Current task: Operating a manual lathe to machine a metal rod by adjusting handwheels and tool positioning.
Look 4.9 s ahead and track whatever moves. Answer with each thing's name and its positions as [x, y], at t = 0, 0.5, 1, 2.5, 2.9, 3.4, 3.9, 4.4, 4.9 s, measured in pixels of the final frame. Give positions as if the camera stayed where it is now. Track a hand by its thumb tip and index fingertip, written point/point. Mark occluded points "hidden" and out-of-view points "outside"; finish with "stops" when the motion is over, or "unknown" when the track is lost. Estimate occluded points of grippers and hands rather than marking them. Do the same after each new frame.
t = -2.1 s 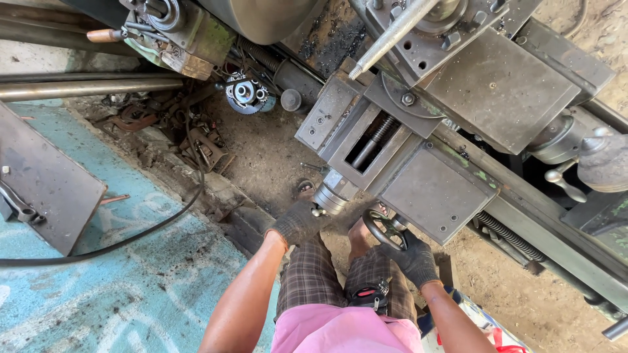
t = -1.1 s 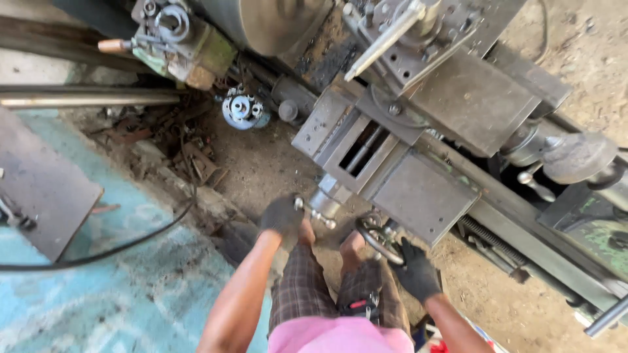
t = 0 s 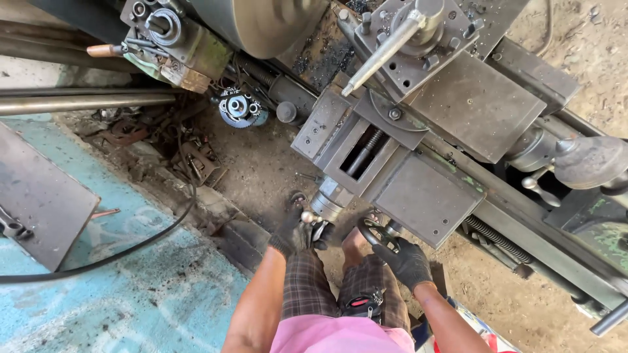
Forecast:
silver ball crank handle: [314, 221] [313, 223] [315, 220] [319, 221] [311, 228] [300, 227] [323, 217] [311, 220] [322, 220]
switch lever with wooden handle: [102, 51] [102, 51] [102, 51] [102, 51] [102, 51] [117, 66] [131, 80] [123, 80] hidden
round steel lathe chuck: [267, 24] [267, 24] [267, 24] [267, 24] [267, 24] [267, 24] [267, 24] [267, 24] outside
square tool post with clamp lever: [412, 41] [413, 40] [413, 38] [412, 33] [406, 39] [410, 47] [410, 47] [403, 56] [408, 61]
left hand: [304, 205]/[323, 220] [314, 211]/[317, 210] [317, 215]/[310, 196] [330, 226]/[321, 232] [299, 234]/[298, 229] [131, 54]/[115, 53] [128, 69]/[143, 77] [119, 76]/[124, 91] [234, 14]/outside
right hand: [369, 245]/[390, 244] [364, 245]/[387, 248] [360, 240]/[384, 249] [351, 227]/[377, 239] [362, 240]/[393, 250] [293, 215]/[324, 206] [299, 199]/[297, 204] [286, 214]/[288, 223] [307, 234]/[308, 242]

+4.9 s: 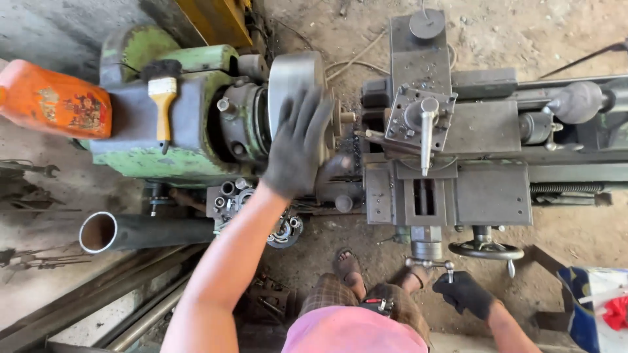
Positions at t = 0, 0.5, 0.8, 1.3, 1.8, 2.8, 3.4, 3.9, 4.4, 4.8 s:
silver ball crank handle: [429, 264] [427, 265] [418, 263] [422, 266] [432, 266] [428, 265] [430, 263] [428, 268] [426, 268] [416, 263]
round steel lathe chuck: [299, 113] [302, 122] [296, 124] [303, 126] [297, 122] [309, 128] [309, 129] [309, 131] [311, 127] [310, 102]
square tool post with clamp lever: [420, 120] [421, 123] [412, 120] [420, 129] [424, 128] [423, 136] [424, 139] [425, 144] [425, 145] [410, 148]
left hand: [346, 159]/[323, 99] [348, 60]/[314, 27] [344, 56]/[308, 63] [346, 49]/[305, 69] [339, 59]/[303, 55] [363, 62]/[314, 66] [362, 65]/[329, 49] [363, 67]/[328, 53] [363, 81]/[324, 51] [355, 109]/[330, 79]
right hand: [427, 283]/[433, 289] [404, 274]/[406, 286] [414, 269]/[414, 276] [396, 278]/[399, 277] [424, 287]/[425, 290] [401, 282]/[397, 277] [435, 288]/[431, 287] [410, 278]/[413, 277] [399, 285]/[401, 285] [391, 281]/[392, 273]

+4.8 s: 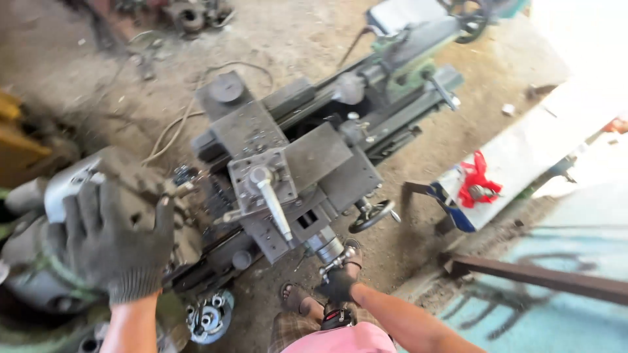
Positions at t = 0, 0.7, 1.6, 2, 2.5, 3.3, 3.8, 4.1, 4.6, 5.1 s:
silver ball crank handle: [337, 262] [336, 260] [347, 253] [339, 261] [345, 259] [348, 239] [346, 247] [339, 263] stops
round steel lathe chuck: [120, 206] [105, 218] [136, 220] stops
square tool post with clamp lever: [262, 180] [257, 183] [282, 174] [281, 180] stops
left hand: [163, 194]/[113, 182] [219, 252]/[187, 246] [283, 287]/[293, 243] [361, 250]/[355, 226] outside outside outside unknown
right hand: [327, 292]/[325, 284] [356, 276]/[353, 274] [338, 282]/[340, 278] [329, 280]/[333, 281] [340, 280]/[345, 281] [345, 278]/[323, 272] [367, 251]/[351, 262] [390, 253]/[372, 264] outside [216, 148]/[213, 175]

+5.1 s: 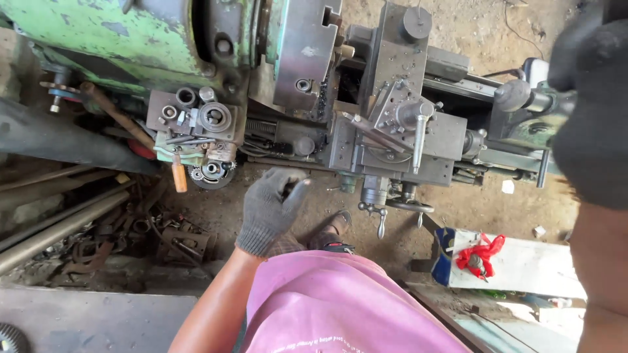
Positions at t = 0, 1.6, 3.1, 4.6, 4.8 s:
metal socket wrench: hidden [409, 331] hidden hidden [612, 289]
left hand: [307, 182]/[305, 181] [403, 143]/[414, 86] [388, 154]/[395, 85] [457, 162]/[470, 110] [435, 164]/[452, 152]
right hand: [574, 15]/[590, 25] [409, 344]/[414, 339] unknown

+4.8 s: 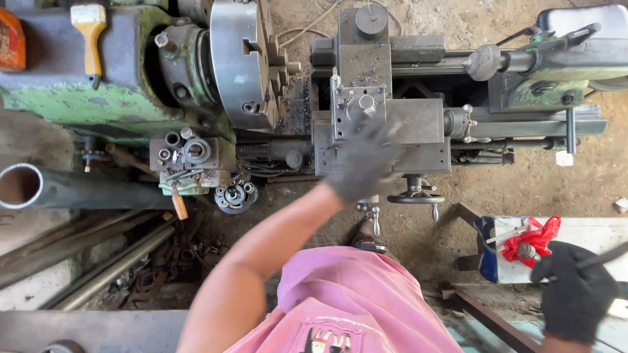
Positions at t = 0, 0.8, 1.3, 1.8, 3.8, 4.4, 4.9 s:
square tool post with clamp lever: [360, 113] [356, 114] [356, 114] [356, 114] [356, 114] [359, 125] [367, 125]
metal socket wrench: [601, 257] [379, 161] [296, 223] outside hidden hidden hidden
left hand: [382, 153]/[396, 137] [296, 238]/[268, 208] [295, 252]/[284, 245] outside [382, 217]/[374, 221] [365, 214]/[364, 216] [343, 203]/[352, 196]
right hand: [551, 251]/[539, 256] [372, 186]/[373, 197] [320, 226]/[318, 209] [375, 209]/[376, 197] unknown

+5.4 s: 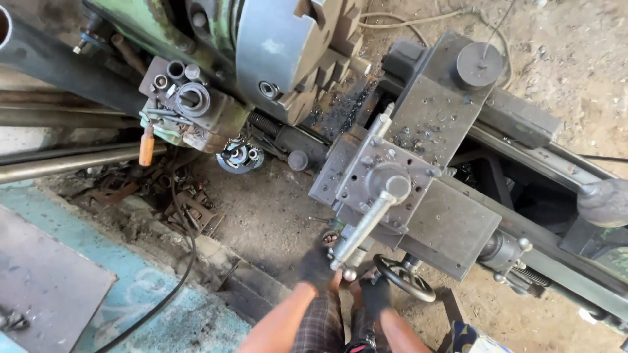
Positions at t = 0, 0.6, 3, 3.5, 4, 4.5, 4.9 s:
square tool post with clamp lever: [387, 183] [368, 174] [370, 180] [405, 183] [382, 183] [376, 186] [376, 186]
green tailstock with cone center: [606, 245] [606, 245] hidden hidden [593, 170] [526, 154] [526, 148]
left hand: [342, 257]/[329, 238] [336, 268]/[328, 263] [361, 160]/[335, 181] [412, 171]/[377, 192] [393, 171]/[361, 188] [452, 240]/[431, 231] [364, 281]/[338, 284]
right hand: [359, 283]/[359, 281] outside unknown

